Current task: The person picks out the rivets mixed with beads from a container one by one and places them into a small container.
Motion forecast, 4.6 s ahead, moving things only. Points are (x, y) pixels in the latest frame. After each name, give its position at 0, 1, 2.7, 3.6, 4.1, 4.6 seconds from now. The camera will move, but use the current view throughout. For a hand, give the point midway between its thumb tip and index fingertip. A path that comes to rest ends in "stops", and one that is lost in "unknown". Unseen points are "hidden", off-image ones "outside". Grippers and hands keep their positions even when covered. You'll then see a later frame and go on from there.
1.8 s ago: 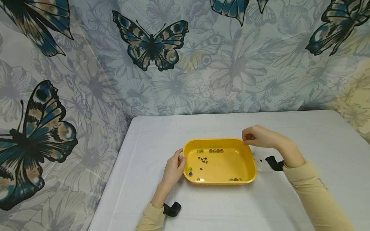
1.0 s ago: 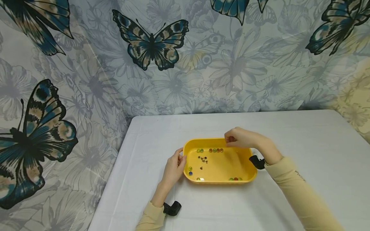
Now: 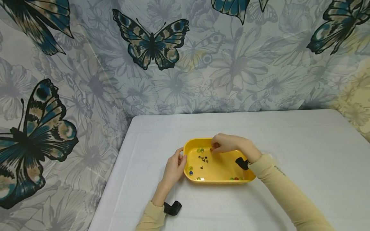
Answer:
right hand: (220, 152) (214, 160) (212, 163) (213, 162) (216, 161) (220, 157)

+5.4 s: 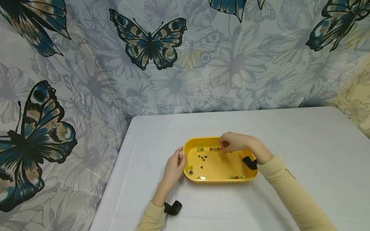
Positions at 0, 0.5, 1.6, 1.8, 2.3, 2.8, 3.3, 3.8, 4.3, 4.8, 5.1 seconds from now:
small dark metal rivet: (222, 153) (230, 151) (246, 149) (249, 149) (256, 150) (260, 152) (262, 153) (262, 153) hidden hidden hidden
right hand: (229, 153) (236, 150) (253, 148) (256, 149) (263, 150) (268, 151) (270, 153) (269, 152) (266, 150) (259, 146) (252, 145)

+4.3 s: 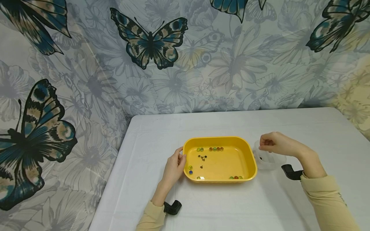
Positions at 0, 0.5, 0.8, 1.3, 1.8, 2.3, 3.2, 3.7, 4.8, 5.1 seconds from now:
right hand: (266, 150) (259, 146) (252, 145) (240, 144) (228, 146) (218, 151) (206, 159) (204, 161) (203, 168) (204, 168)

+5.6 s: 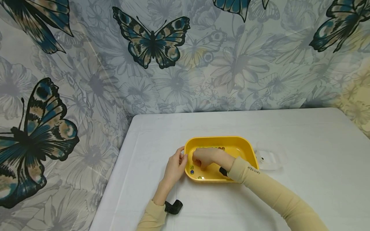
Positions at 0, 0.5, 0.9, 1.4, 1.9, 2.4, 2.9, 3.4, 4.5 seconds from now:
small dark metal rivet: hidden hidden hidden (204, 165) (208, 161) (216, 156) (223, 152) (231, 148) (253, 148)
right hand: (206, 168) (206, 167) (206, 167) (209, 164) (213, 160) (221, 156) (228, 152) (237, 148) (259, 147)

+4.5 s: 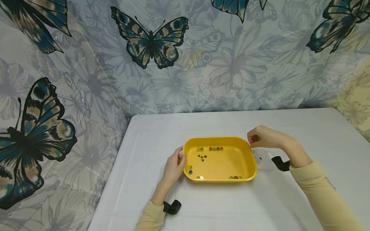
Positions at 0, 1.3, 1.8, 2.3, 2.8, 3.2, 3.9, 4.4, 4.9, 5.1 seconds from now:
small dark metal rivet: (251, 148) (263, 150) (264, 157) stops
right hand: (257, 147) (271, 150) (270, 148) (264, 144) (255, 143) (247, 142) (231, 141) (220, 146) (214, 150) (213, 150)

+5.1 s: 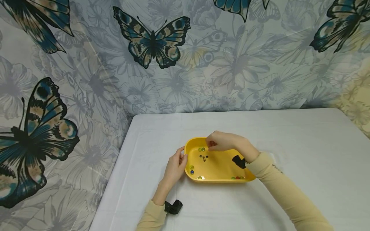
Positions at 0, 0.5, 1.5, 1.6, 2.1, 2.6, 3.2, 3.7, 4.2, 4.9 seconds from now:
right hand: (214, 151) (212, 152) (212, 157) stops

